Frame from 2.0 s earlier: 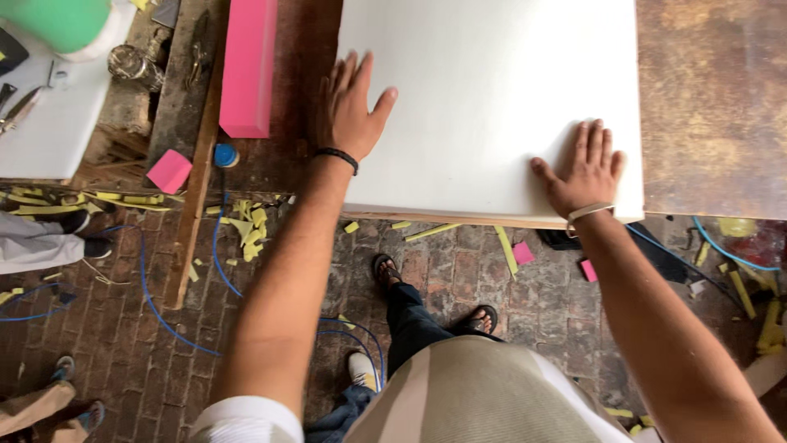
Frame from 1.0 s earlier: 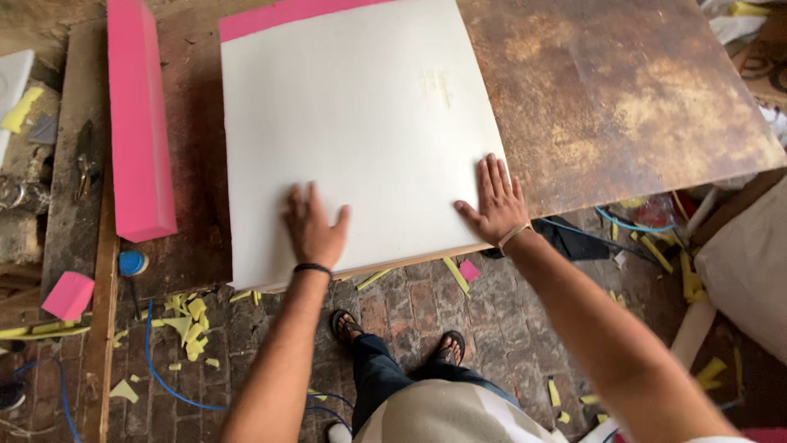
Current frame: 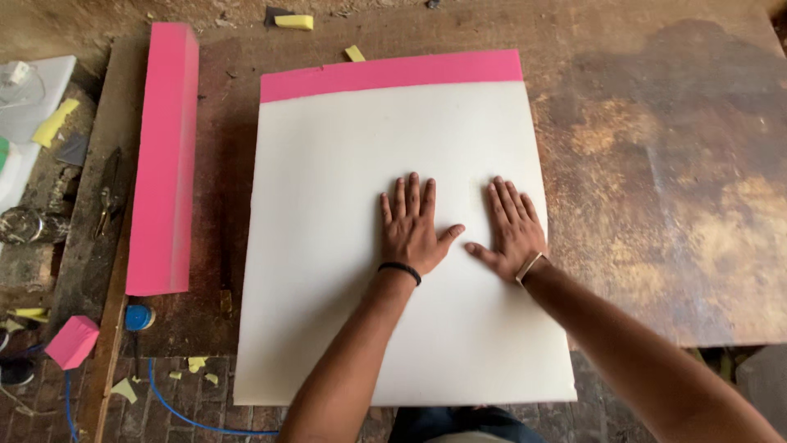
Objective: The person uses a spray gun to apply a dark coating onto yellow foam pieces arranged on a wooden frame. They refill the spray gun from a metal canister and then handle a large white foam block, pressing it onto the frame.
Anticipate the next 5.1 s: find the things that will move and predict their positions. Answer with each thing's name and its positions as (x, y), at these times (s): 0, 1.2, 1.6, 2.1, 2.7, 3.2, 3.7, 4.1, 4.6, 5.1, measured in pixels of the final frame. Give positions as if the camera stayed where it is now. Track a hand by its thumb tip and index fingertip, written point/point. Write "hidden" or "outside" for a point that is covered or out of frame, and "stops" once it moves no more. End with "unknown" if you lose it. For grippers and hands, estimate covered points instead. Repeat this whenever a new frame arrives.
large white foam block with pink edge: (396, 219) (396, 219) (396, 219) (396, 219) (407, 225) (353, 247) (364, 241) (437, 209) (415, 208) (408, 205)
left hand: (463, 227)/(430, 181) (543, 318)/(509, 293) (559, 311)/(507, 288) (562, 358)/(539, 312) (535, 366)/(523, 324) outside/(413, 395) (455, 385)/(405, 367) (348, 371)/(340, 344) (507, 338)/(463, 323) (525, 342)/(467, 333)
right hand: (466, 244)/(496, 185) (512, 283)/(496, 242) (509, 280)/(491, 240) (525, 272)/(513, 207) (527, 283)/(510, 227) (476, 179)/(470, 136) (509, 161)/(525, 122) (617, 278)/(617, 255) (515, 328)/(488, 277) (511, 334)/(483, 278)

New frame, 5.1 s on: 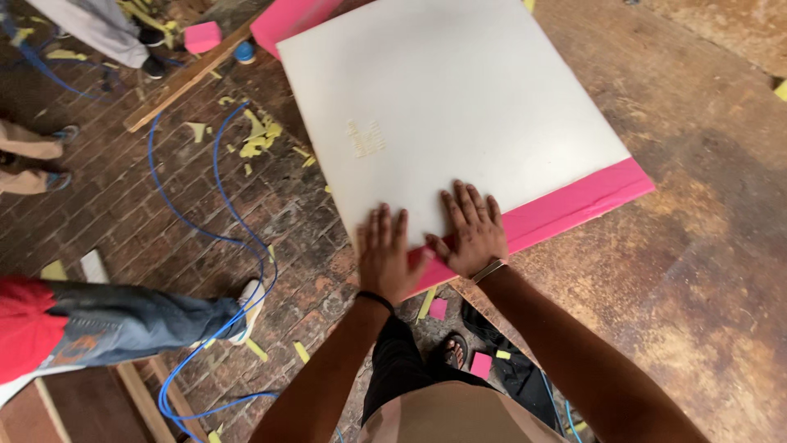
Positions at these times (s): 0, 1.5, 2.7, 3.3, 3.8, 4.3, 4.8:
large white foam block with pink edge: (453, 117) (386, 102) (504, 142) (511, 149) (501, 148) (463, 150) (454, 145)
left hand: (431, 254)/(402, 212) (409, 226)/(392, 190) (378, 207)/(382, 224) (446, 287)/(416, 227) (344, 184)/(327, 151) (406, 255)/(349, 222) (387, 265)/(351, 228)
right hand: (426, 233)/(446, 188) (428, 225)/(437, 186) (524, 260)/(530, 273) (619, 170)/(670, 161) (579, 238)/(607, 236) (547, 204)/(569, 183) (527, 206)/(585, 174)

